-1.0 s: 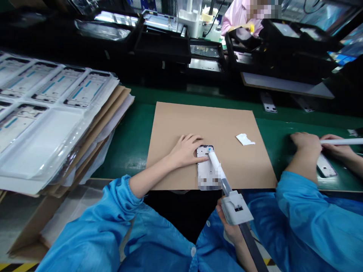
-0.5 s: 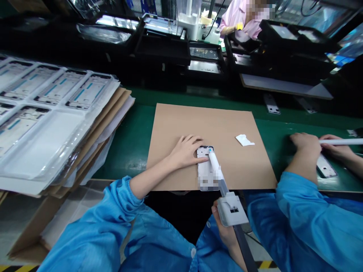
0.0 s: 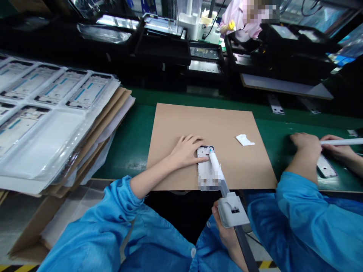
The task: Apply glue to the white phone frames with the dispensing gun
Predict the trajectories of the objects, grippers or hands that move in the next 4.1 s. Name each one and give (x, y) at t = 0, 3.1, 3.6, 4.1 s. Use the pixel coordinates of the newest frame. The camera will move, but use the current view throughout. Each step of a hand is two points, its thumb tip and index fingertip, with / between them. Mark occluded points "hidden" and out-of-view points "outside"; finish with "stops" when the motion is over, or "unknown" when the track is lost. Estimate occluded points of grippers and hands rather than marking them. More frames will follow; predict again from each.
gray glue dispensing gun: (232, 209) (244, 153) (240, 149) (262, 157)
white phone frame: (208, 168) (252, 84) stops
white phone frame: (17, 126) hidden hidden (192, 151)
right hand: (318, 147)/(319, 144) (239, 156)/(222, 146) (237, 154)/(220, 144) (244, 163)/(241, 152)

